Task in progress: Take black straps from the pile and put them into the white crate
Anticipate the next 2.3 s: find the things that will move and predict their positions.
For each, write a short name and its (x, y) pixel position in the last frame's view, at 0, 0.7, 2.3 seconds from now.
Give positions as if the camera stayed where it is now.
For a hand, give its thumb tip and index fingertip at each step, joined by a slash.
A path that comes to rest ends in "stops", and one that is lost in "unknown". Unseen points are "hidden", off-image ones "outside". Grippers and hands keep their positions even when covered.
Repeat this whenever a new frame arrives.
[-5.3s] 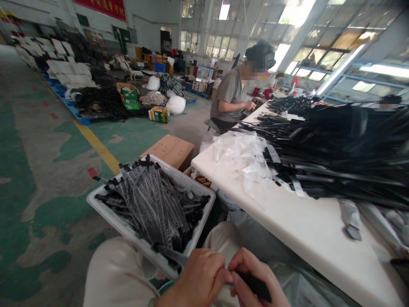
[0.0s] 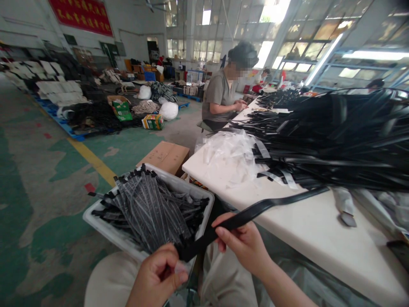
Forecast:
black strap: (249, 214) (254, 227) (247, 285)
translucent white sleeve: (180, 272) (188, 272) (144, 267)
left hand: (186, 271)/(177, 278) (196, 264)/(195, 278) (218, 274)/(202, 270)
right hand: (217, 229)/(214, 227) (204, 259)/(198, 250) (222, 274)/(228, 284)

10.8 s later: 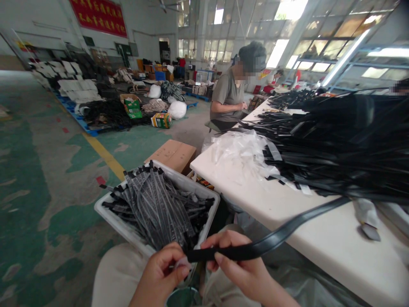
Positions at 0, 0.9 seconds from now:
black strap: (270, 242) (264, 235)
translucent white sleeve: (180, 267) (190, 279)
left hand: (189, 266)/(184, 274) (196, 277)/(191, 285)
right hand: (215, 255)/(222, 263) (204, 278)/(208, 279)

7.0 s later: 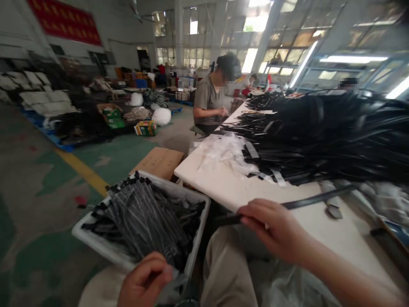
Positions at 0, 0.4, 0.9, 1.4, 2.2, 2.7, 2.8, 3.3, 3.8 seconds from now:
black strap: (288, 206) (247, 230) (247, 230) (247, 233) (216, 247) (216, 280) (212, 291) (189, 284) (194, 292)
translucent white sleeve: hidden (164, 286) (168, 283) (171, 286) (131, 283) (138, 289) (142, 287) (134, 286) (153, 288)
right hand: (246, 214)/(239, 216) (198, 263)/(198, 271) (200, 264)/(201, 271) (210, 260)/(215, 261) (219, 252)/(223, 260) (223, 280)/(240, 300) (217, 293)/(223, 305) (218, 288)/(222, 289) (215, 305)/outside

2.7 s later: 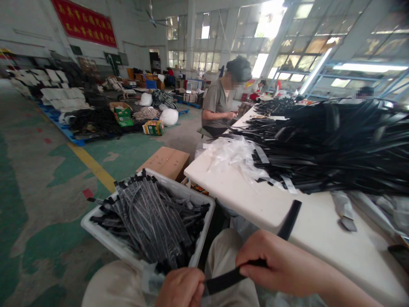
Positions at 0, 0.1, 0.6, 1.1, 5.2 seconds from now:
black strap: (229, 278) (225, 289) (200, 280) (204, 289) hidden
translucent white sleeve: (152, 280) (156, 278) (147, 277) (164, 281) hidden
left hand: (206, 285)/(205, 293) (214, 287)/(214, 295) (206, 276)/(210, 290) (216, 279)/(217, 291) unknown
right hand: (238, 278)/(254, 298) (230, 290)/(237, 302) (229, 287)/(234, 288) (226, 303)/outside unknown

